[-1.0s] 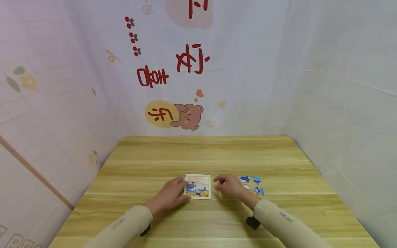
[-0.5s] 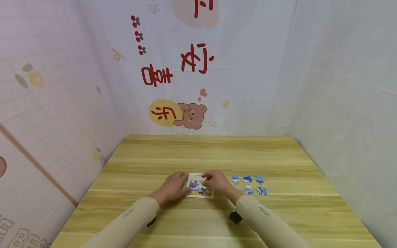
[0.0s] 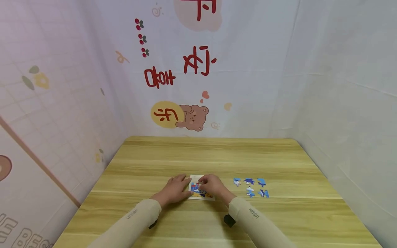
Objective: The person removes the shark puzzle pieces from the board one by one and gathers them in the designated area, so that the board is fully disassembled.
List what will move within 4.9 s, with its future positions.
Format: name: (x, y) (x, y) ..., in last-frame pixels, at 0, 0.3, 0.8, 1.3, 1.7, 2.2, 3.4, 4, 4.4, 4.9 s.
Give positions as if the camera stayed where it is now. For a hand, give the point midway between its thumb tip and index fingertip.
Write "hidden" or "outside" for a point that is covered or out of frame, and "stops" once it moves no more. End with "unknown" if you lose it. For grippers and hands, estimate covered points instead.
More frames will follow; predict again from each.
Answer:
blue and red puzzle piece: (195, 187) (196, 187) (195, 187) (198, 185) (208, 184) (222, 186) (238, 189) stops
right hand: (198, 188) (198, 188) (198, 188) (200, 186) (210, 185) (225, 187) (242, 191) (236, 185) (219, 191) (210, 195)

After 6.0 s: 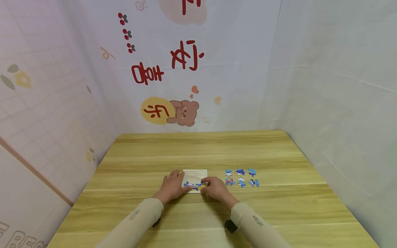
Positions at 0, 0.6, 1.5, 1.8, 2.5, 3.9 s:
mostly yellow corner puzzle piece: (202, 186) (202, 185) (211, 192) (227, 195) (257, 192) (256, 189)
right hand: (201, 188) (199, 188) (211, 193) (228, 197) (259, 195) (256, 191)

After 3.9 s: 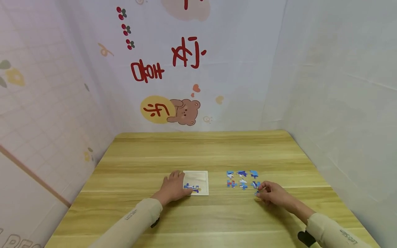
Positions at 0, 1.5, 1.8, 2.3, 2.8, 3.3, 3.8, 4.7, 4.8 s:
blue, white and yellow edge puzzle piece: (195, 189) (195, 190) (195, 190) (195, 189) (195, 189) (201, 190) (217, 193) (243, 195) (243, 195)
right hand: (258, 195) (198, 192) (197, 193) (197, 192) (196, 190) (203, 192) (219, 195) (247, 198) (247, 198)

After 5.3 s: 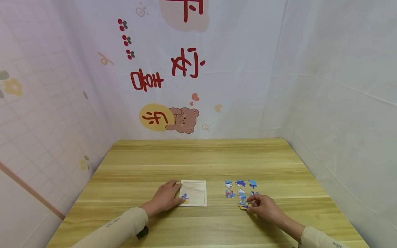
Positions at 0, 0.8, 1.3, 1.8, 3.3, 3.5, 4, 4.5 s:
blue and yellow corner puzzle piece: (185, 198) (185, 198) (185, 198) (185, 198) (196, 199) (203, 200) (218, 203) (228, 206)
right hand: (249, 210) (223, 200) (197, 199) (186, 201) (196, 202) (203, 203) (218, 206) (229, 210)

